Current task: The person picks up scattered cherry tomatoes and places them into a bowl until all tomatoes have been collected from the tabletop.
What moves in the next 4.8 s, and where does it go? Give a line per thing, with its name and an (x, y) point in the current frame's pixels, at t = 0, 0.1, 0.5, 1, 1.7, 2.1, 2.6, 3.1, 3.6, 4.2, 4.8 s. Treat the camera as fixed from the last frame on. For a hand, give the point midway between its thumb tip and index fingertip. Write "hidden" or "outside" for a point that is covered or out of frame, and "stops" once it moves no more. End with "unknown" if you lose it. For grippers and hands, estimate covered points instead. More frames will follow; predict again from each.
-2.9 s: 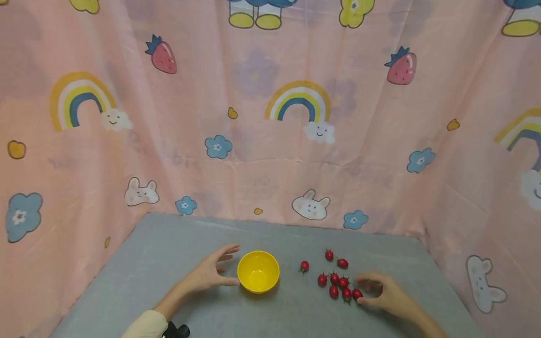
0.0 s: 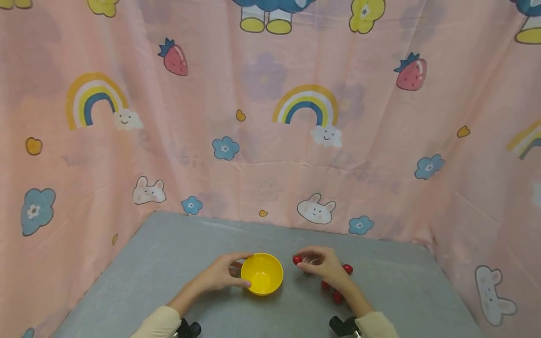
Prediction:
red cherry tomato: (298, 260) (292, 260) (283, 263) (265, 279) stops
right hand: (305, 258) (300, 258) (290, 261) (286, 262) (317, 262) (340, 267) (359, 281) (360, 293) (360, 294) (360, 301) (354, 303)

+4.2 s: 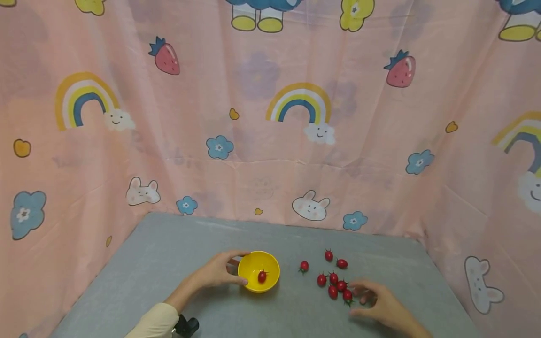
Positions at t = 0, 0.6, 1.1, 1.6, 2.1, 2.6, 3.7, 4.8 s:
red cherry tomato: (347, 295) (346, 296) (346, 291) (345, 282) (337, 274) (327, 267) (288, 260) (253, 275)
right hand: (355, 295) (349, 297) (350, 291) (349, 281) (343, 272) (333, 267) (294, 259) (297, 260)

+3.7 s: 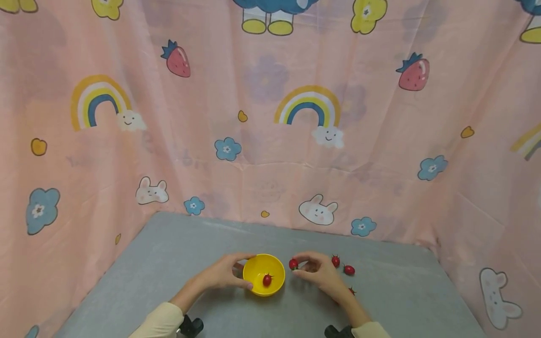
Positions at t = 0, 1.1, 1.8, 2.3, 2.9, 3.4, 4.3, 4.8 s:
red cherry tomato: (293, 264) (258, 278) stops
right hand: (300, 263) (303, 264) (348, 272) (357, 285) (353, 291) stops

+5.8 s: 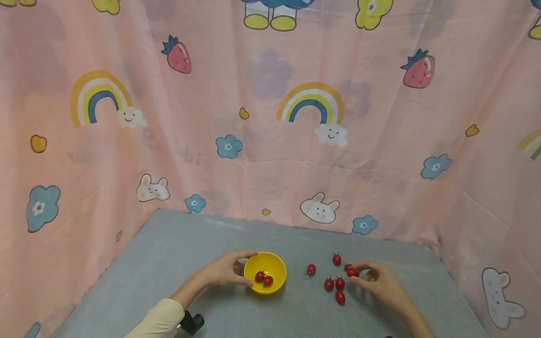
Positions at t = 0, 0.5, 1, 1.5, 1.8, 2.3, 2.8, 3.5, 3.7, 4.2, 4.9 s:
red cherry tomato: (353, 272) (345, 266) (329, 261) (313, 258) (302, 259) (283, 262) (262, 285) stops
right hand: (356, 271) (349, 264) (334, 261) (319, 258) (307, 258) (289, 261) (288, 263) (335, 264) (350, 264) (356, 265) (356, 267)

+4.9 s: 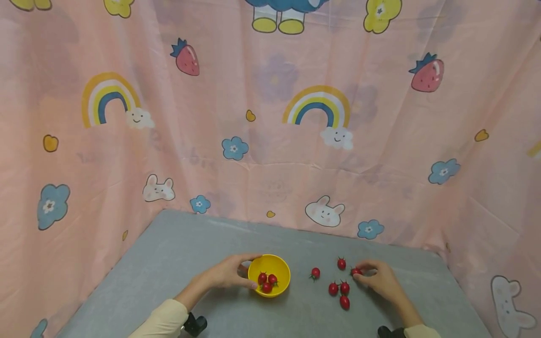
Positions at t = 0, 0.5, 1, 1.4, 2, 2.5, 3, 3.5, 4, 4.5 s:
red cherry tomato: (357, 272) (361, 272) (359, 269) (343, 264) (320, 261) (299, 263) (284, 265) (279, 274) stops
right hand: (361, 271) (365, 269) (361, 265) (348, 263) (325, 260) (304, 261) (291, 263) (295, 264) (316, 264) (340, 267)

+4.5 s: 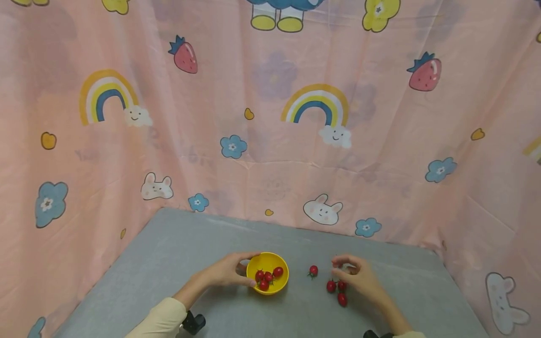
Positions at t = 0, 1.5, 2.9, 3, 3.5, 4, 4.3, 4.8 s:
red cherry tomato: (341, 285) (344, 282) (329, 268) (327, 267) (312, 264) (299, 263) (291, 265) (285, 272)
right hand: (338, 265) (348, 281) (335, 265) (333, 265) (319, 262) (306, 260) (298, 262) (293, 270)

